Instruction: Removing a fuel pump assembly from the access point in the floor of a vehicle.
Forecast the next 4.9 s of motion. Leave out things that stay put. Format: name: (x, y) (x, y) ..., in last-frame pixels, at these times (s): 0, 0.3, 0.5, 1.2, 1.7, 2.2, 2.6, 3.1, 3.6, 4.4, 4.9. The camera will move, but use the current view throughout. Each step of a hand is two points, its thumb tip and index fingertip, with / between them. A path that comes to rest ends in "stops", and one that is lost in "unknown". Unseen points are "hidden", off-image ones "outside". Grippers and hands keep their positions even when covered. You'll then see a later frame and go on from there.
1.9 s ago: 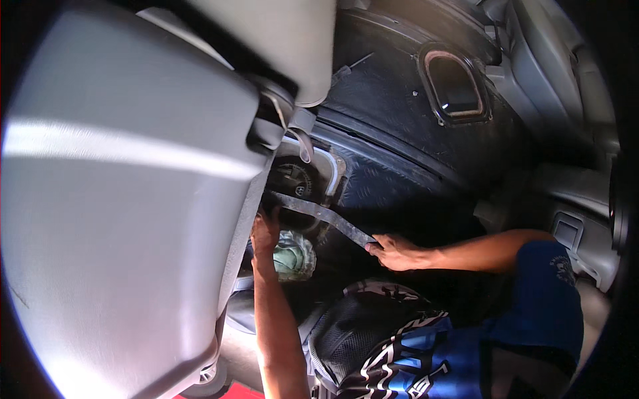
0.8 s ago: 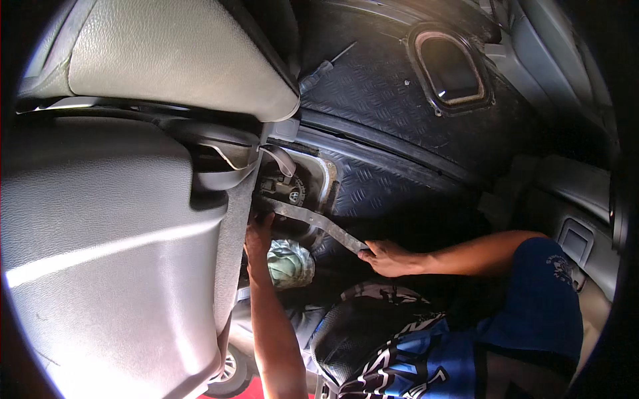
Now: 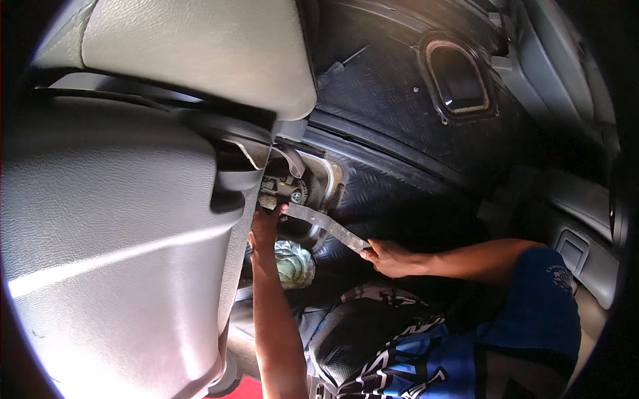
long flat metal lock-ring wrench: (326, 221) (329, 223) (328, 221) (327, 222) (331, 223) (338, 212) (344, 183) (329, 182) (330, 182) (323, 215) (323, 223)
left hand: (291, 204)/(259, 193) (290, 205)/(260, 193) (294, 200)/(259, 187) (275, 199)/(257, 186) (305, 223)/(278, 186) (311, 216)/(278, 195) (311, 202)/(268, 189) (293, 224)/(281, 207) (295, 221)/(283, 205) (274, 216)/(254, 211) (278, 214)/(252, 204)
right hand: (363, 253)/(370, 253) (364, 250)/(370, 247) (363, 250)/(370, 252) (362, 251)/(373, 256) (362, 250)/(372, 257) (371, 232)/(378, 233) (375, 184)/(387, 184) (376, 178)/(391, 177) (376, 175)/(391, 175) (369, 240)/(377, 243) (361, 259)/(363, 259)

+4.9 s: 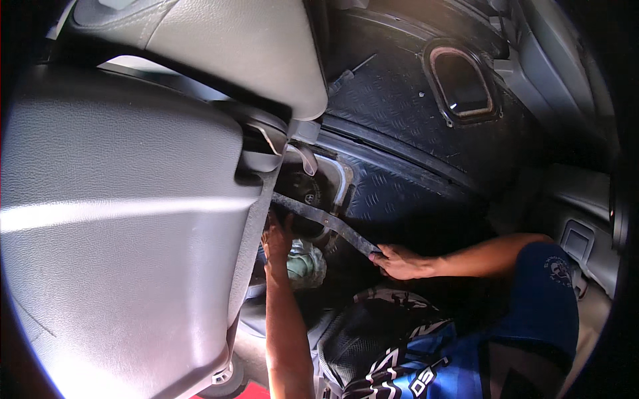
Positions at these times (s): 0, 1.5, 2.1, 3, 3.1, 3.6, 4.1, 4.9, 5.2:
long flat metal lock-ring wrench: (334, 222) (337, 229) (335, 229) (340, 230) (341, 230) (340, 231) (341, 231) (357, 201) (345, 198)
left hand: (291, 214)/(266, 204) (303, 216)/(269, 197) (302, 215)/(264, 192) (305, 214)/(274, 194) (309, 215)/(279, 200) (304, 216)/(280, 199) (317, 226)/(290, 192) (322, 211)/(286, 201) (288, 230)/(271, 226)
right hand: (371, 257)/(374, 258) (367, 262)/(376, 266) (365, 262)/(378, 271) (369, 260)/(378, 273) (369, 260)/(378, 272) (367, 259)/(377, 272) (368, 258)/(383, 271) (386, 209)/(404, 210) (387, 198)/(406, 200)

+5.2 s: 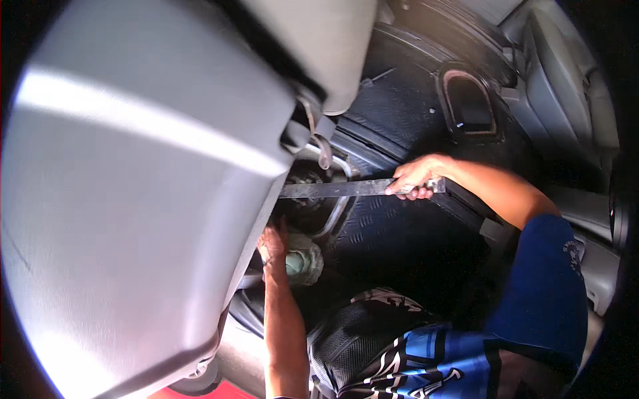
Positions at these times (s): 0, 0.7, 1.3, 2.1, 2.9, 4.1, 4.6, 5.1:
long flat metal lock-ring wrench: (347, 189) (334, 207) (329, 209) (338, 210) (330, 217) (329, 223) (331, 224) (351, 205)
left hand: (285, 219)/(267, 213) (278, 195)/(263, 187) (283, 192)/(261, 183) (286, 185)/(274, 172) (292, 196)/(266, 173) (301, 197)/(273, 177) (312, 219)/(296, 182) (327, 206)/(292, 184)
right hand: (388, 193)/(406, 196) (367, 236)/(376, 243) (360, 250)/(365, 254) (370, 229)/(375, 249) (356, 246)/(368, 260) (349, 258)/(357, 275) (348, 257)/(359, 272) (376, 225)/(395, 233)

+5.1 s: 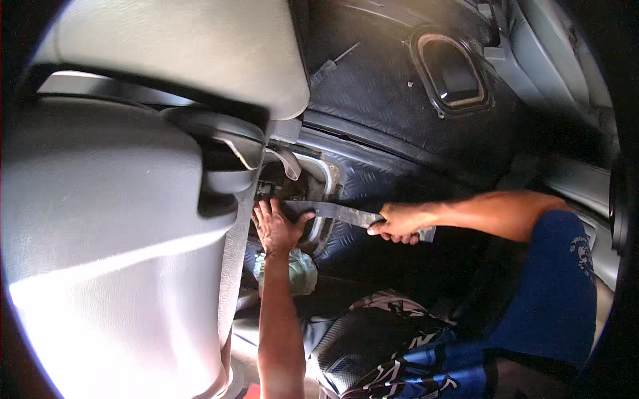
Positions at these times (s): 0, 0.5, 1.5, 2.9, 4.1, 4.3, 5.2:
long flat metal lock-ring wrench: (339, 212) (332, 200) (324, 231) (342, 207) (334, 218) (337, 219) (332, 224)
left hand: (315, 215)/(275, 199) (267, 228)/(242, 227) (278, 227)/(262, 211) (262, 236)/(246, 228) (262, 235)/(244, 227) (263, 234)/(244, 225) (286, 199)/(258, 187)
right hand: (370, 231)/(390, 236) (372, 205)/(392, 208) (355, 257)/(365, 277) (375, 202)/(393, 226) (370, 218)/(386, 241) (371, 220)/(386, 242) (362, 240)/(381, 261)

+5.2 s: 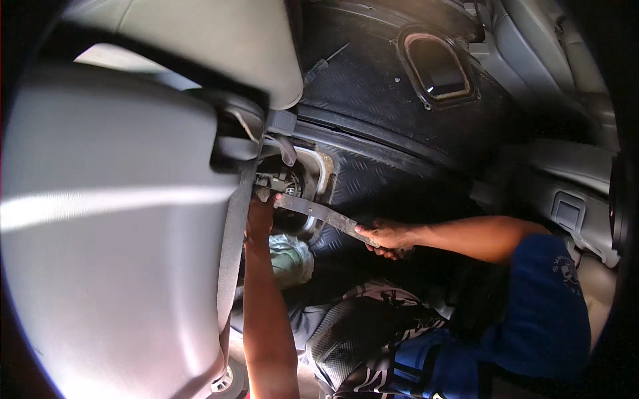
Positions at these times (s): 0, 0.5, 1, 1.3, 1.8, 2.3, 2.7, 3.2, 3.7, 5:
long flat metal lock-ring wrench: (326, 214) (321, 218) (320, 218) (323, 217) (335, 201) (327, 181) (325, 203) (316, 222) stops
left hand: (280, 192)/(253, 182) (268, 202)/(244, 191) (291, 208)/(265, 179) (297, 217)/(268, 180) (304, 208)/(264, 186) (275, 212)/(247, 215) (268, 212)/(249, 207) (273, 212)/(251, 197) (283, 209)/(253, 191) (291, 214)/(261, 180)
right hand: (356, 228)/(374, 248) (348, 237)/(366, 258) (345, 246)/(359, 258) (352, 248)/(366, 255) (363, 216)/(376, 218) (359, 176)/(380, 183) (359, 212)/(374, 223) (349, 247)/(357, 256) (350, 246)/(358, 259) (343, 251)/(355, 267)

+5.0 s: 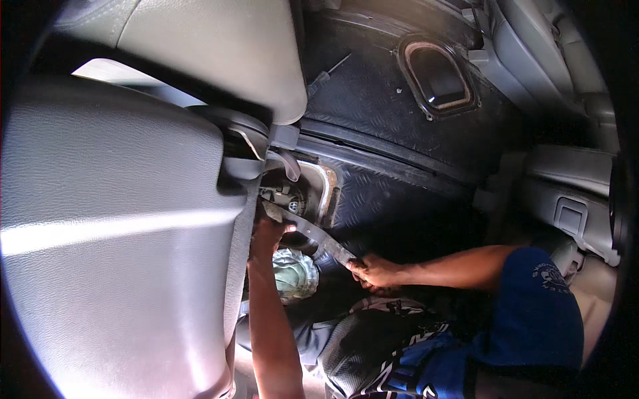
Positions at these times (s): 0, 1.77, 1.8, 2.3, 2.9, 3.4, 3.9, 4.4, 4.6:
left hand: (295, 227)/(266, 194) (267, 233)/(250, 229) (267, 233)/(250, 229) (282, 225)/(257, 210) (289, 224)/(256, 205) (287, 222)/(257, 202) (292, 222)/(256, 199) (297, 220)/(256, 204) (298, 219)/(256, 202)
right hand: (347, 264)/(359, 280) (364, 240)/(381, 248) (364, 243)/(380, 251) (351, 260)/(368, 274) (349, 267)/(366, 281) stops

